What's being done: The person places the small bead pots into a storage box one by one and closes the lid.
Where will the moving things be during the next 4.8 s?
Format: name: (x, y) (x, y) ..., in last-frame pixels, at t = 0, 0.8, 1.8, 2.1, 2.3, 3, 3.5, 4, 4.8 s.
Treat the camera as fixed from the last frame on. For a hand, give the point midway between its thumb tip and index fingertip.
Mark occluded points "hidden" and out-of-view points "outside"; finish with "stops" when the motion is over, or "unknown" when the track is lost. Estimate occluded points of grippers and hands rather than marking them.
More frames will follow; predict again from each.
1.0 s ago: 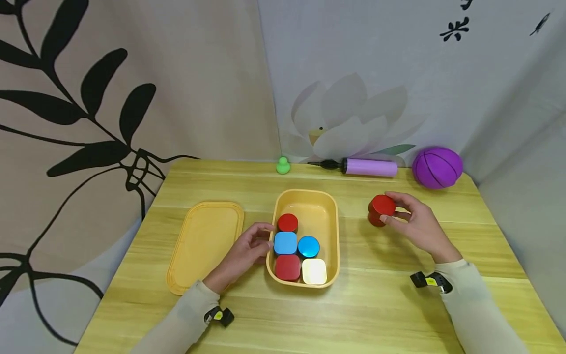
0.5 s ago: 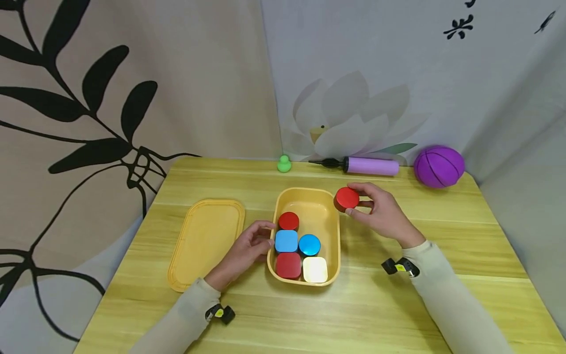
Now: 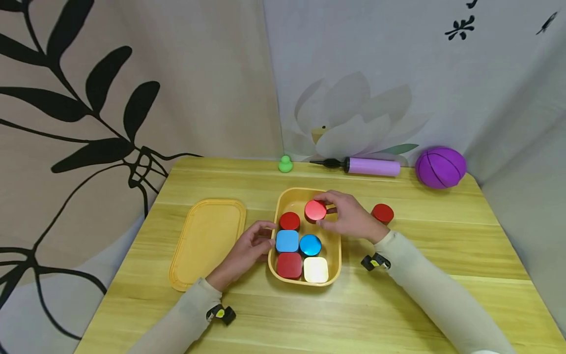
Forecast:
round red bead pot: (315, 211) (309, 225) stops
round red bead pot: (382, 213) (382, 213) (382, 213) (382, 213) (382, 213) (382, 213) (384, 214) (381, 208) (350, 191)
right hand: (310, 212) (304, 225) (310, 214) (324, 206) (336, 201) (373, 201) (373, 210) (371, 205) (339, 189)

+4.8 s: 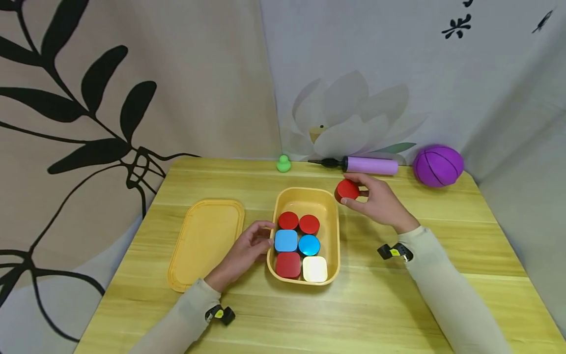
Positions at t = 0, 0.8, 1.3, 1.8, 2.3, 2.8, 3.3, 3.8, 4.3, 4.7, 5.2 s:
round red bead pot: (348, 191) (302, 200) (292, 203) stops
left hand: (270, 233) (270, 233) (270, 233) (270, 233) (269, 234) (267, 232) (236, 233) (195, 231) (171, 230) (170, 235) (172, 241)
right hand: (337, 189) (295, 199) (289, 203) (289, 204) (296, 201) (301, 205) (279, 219) (249, 226) (223, 233) (222, 240) (228, 246)

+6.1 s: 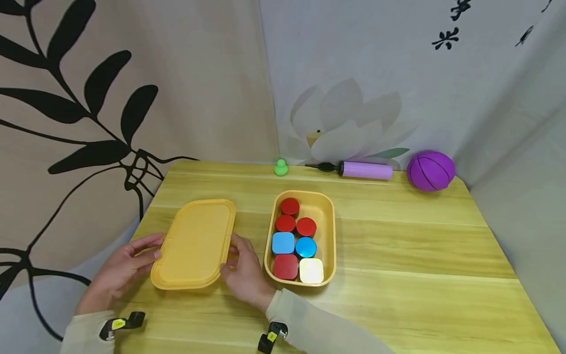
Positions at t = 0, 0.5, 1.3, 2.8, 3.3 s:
yellow storage box lid: (195, 244) (203, 231) (254, 216) (301, 193) (301, 202)
left hand: (160, 242) (163, 232) (213, 218) (252, 186) (254, 195)
right hand: (221, 248) (233, 240) (285, 212) (335, 191) (333, 196)

